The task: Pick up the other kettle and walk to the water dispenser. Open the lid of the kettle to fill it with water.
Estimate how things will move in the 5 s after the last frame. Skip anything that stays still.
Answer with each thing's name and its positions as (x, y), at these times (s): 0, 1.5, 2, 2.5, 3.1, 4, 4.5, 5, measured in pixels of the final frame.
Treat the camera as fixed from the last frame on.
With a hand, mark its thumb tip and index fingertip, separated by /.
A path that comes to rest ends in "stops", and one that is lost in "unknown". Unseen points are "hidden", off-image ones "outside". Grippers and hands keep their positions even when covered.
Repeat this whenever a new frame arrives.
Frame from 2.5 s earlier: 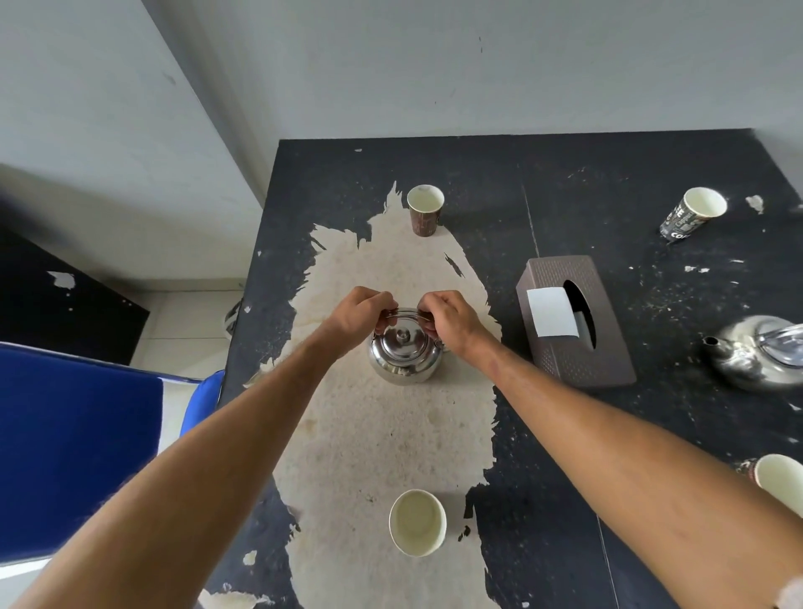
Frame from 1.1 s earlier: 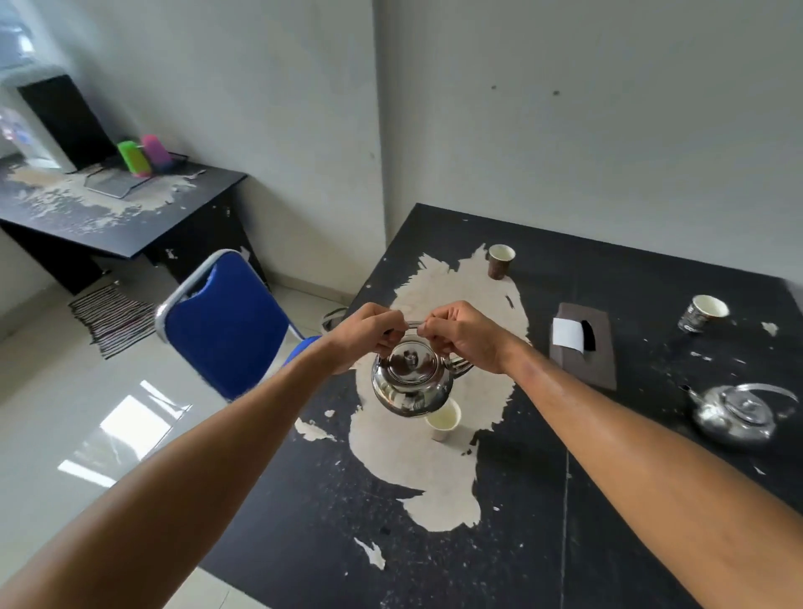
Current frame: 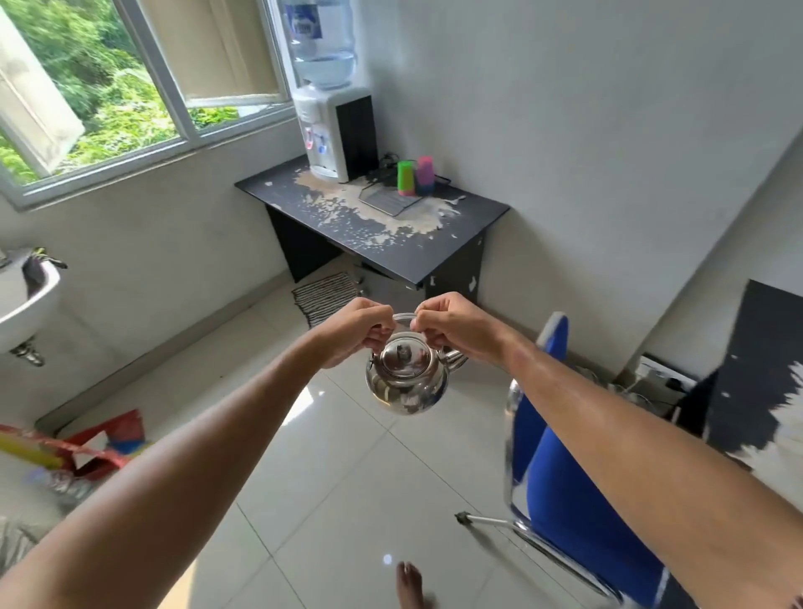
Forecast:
stainless steel kettle: (406, 375) (274, 158) (292, 155) (299, 161) (304, 166) (310, 179) stops
round steel kettle lid: (405, 357) (265, 138) (286, 139) (294, 147) (299, 154) (307, 166) (306, 161) (319, 158)
left hand: (396, 326)/(378, 332) (278, 145)/(268, 141) (297, 146)/(289, 145) (303, 153)/(297, 152) (306, 165)/(304, 167) (304, 181)/(317, 175) stops
right hand: (411, 328)/(425, 336) (283, 146)/(281, 145) (301, 151)/(298, 147) (307, 161)/(305, 160) (307, 163)/(305, 163) (307, 177)/(319, 174) (310, 172)/(314, 173) (323, 168)/(327, 169)

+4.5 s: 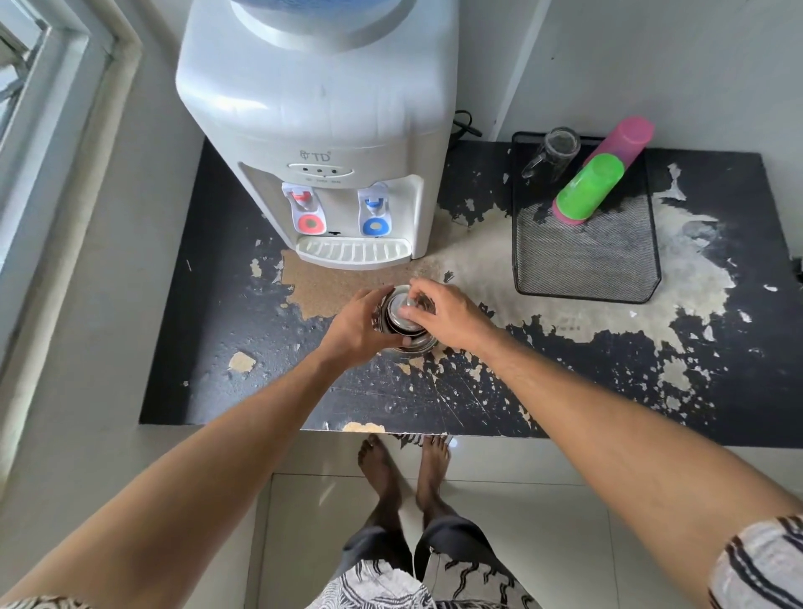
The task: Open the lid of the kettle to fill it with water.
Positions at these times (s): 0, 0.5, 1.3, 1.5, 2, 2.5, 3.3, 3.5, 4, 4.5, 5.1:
stainless steel kettle: (405, 324) (411, 322) (410, 322) (410, 322) (409, 322) (408, 324) (395, 300) (381, 280) (377, 260) stops
round steel kettle lid: (406, 310) (436, 280) (451, 293) stops
left hand: (413, 341)/(391, 287) (410, 345)/(392, 287) (413, 345)/(392, 288) (409, 347)/(393, 291) (404, 354)/(390, 296) (400, 328)/(376, 299) (381, 285)/(380, 300) (364, 264)/(371, 280) (360, 255)/(369, 267) (362, 242)/(365, 255) (357, 236)/(361, 249)
right hand: (401, 312)/(413, 308) (434, 287)/(438, 277) (449, 285)/(446, 280) (420, 318)/(420, 290) (418, 330)/(419, 292) (415, 359)/(417, 322) (393, 328)/(406, 261) (377, 303)/(398, 244) (368, 283)/(399, 220) (391, 223)/(394, 213) (381, 228)/(384, 222)

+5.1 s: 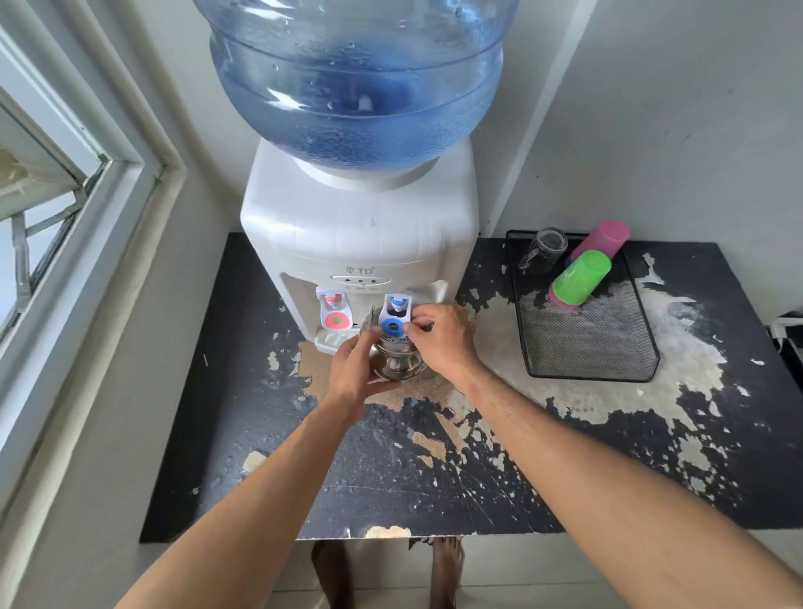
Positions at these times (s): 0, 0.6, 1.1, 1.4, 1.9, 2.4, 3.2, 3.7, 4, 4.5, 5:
blue dispenser tap lever: (394, 325) (405, 331) (424, 316) (422, 320) (426, 318) (425, 318) (426, 318) (426, 318) (425, 318) (426, 319) (400, 332)
right hand: (405, 323)/(406, 317) (420, 324)/(411, 327) (440, 301)/(432, 317) (434, 304)/(435, 327) (437, 300)/(439, 327) (437, 299)/(441, 327) (437, 300)/(442, 329) (437, 301)/(441, 329) (436, 301)/(439, 327) (437, 302)/(441, 329) (415, 322)/(421, 343)

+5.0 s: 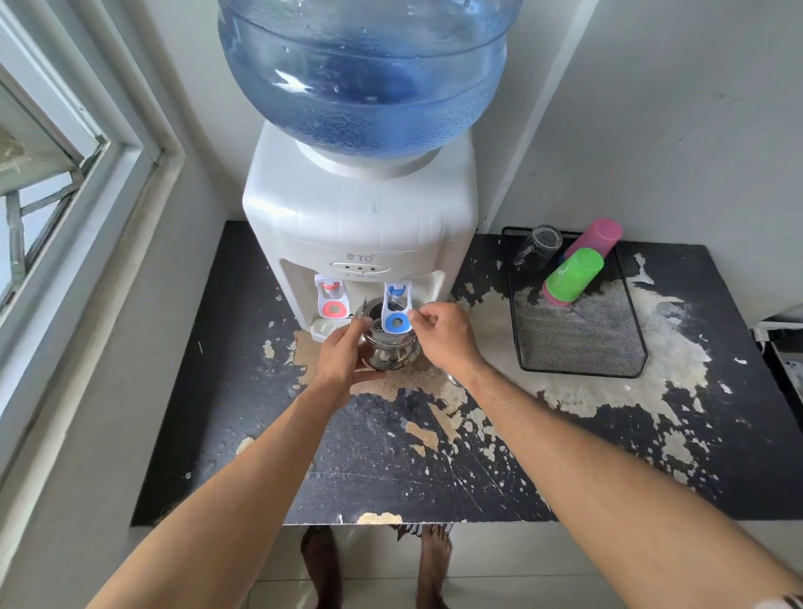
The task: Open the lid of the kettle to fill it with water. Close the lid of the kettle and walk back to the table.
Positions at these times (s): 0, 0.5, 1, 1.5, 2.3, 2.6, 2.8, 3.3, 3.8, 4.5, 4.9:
stainless steel kettle: (389, 340) (390, 344) (395, 372) (407, 384) (413, 391) (411, 391) (408, 390) (406, 390) (406, 390) (408, 392) (413, 396)
round steel kettle lid: (454, 378) (454, 378) (454, 378) (467, 369) (440, 365) (423, 381) (418, 386) (414, 385) (413, 384) (415, 392) (419, 398)
left hand: (371, 322)/(372, 331) (370, 332)/(374, 339) (374, 365)/(380, 370) (388, 386)/(389, 386) (394, 388)/(396, 385) (393, 371)/(378, 364) (397, 379)/(390, 371) (397, 380)/(383, 368) (400, 385)/(378, 372) (410, 377)/(412, 372) (420, 362)/(416, 383)
right hand: (412, 312)/(417, 332) (416, 315)/(419, 318) (458, 340)/(451, 347) (466, 376)/(469, 361) (434, 366)/(438, 359) (419, 382)/(421, 373) (417, 387)/(418, 380) (416, 382)/(418, 381) (415, 386)/(414, 367) (411, 399)/(406, 381) (411, 374)/(413, 372)

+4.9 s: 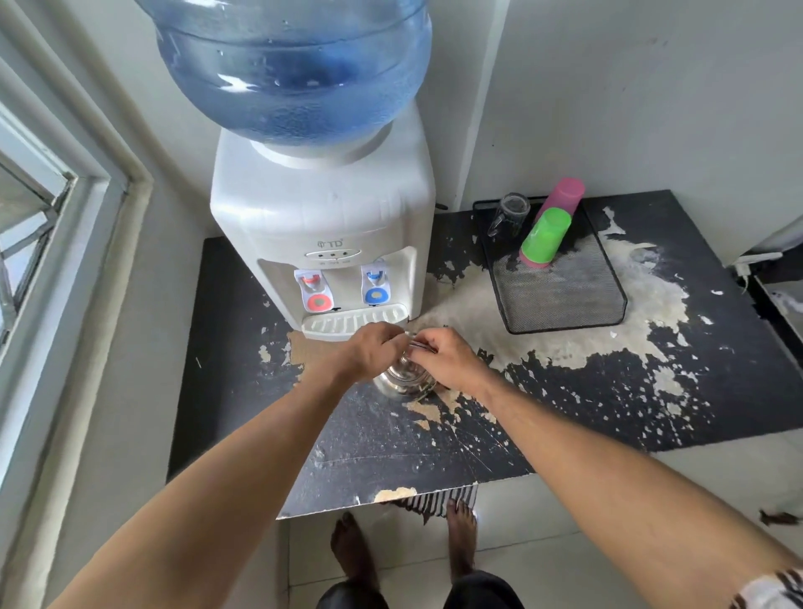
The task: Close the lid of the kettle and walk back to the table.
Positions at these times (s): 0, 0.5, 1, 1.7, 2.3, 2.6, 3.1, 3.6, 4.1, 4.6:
stainless steel kettle: (405, 370) (463, 384) (749, 472) outside outside outside outside outside outside outside
round steel kettle lid: (404, 363) (469, 373) (768, 460) outside outside outside outside outside outside outside
left hand: (407, 337)/(406, 358) (475, 340)/(458, 359) (782, 418)/(769, 436) outside outside outside outside outside outside outside
right hand: (400, 350)/(402, 348) (480, 349)/(483, 365) (772, 432)/(769, 449) outside outside outside outside outside outside outside

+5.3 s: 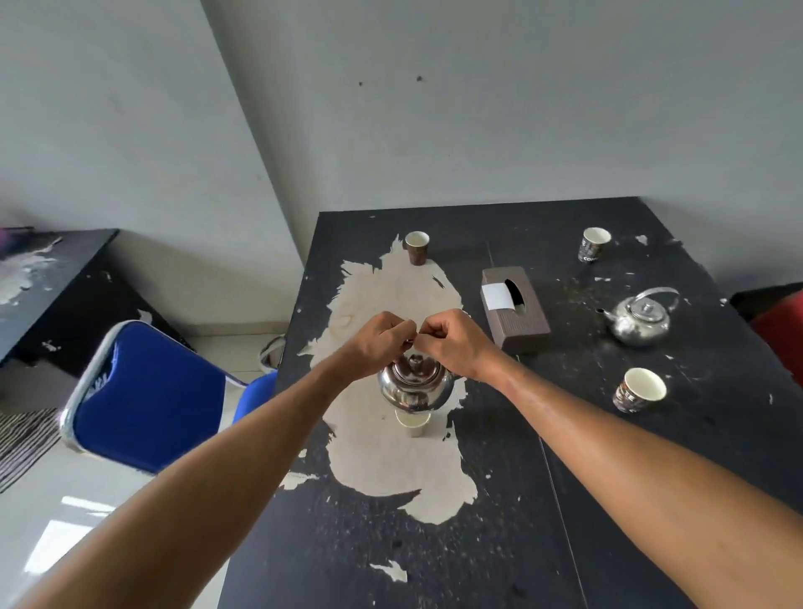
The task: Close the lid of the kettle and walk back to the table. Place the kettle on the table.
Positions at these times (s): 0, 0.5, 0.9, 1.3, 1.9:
stainless steel kettle: (417, 378) (412, 322) (402, 308) stops
round steel kettle lid: (415, 364) (410, 312) (401, 303) stops
left hand: (414, 329)/(403, 353) (402, 289)/(395, 307) (394, 282)/(389, 301) (397, 286)/(391, 296) (401, 283)/(408, 288)
right hand: (413, 338)/(425, 353) (403, 294)/(413, 305) (396, 286)/(406, 297) (400, 291)/(407, 300) (413, 282)/(412, 283)

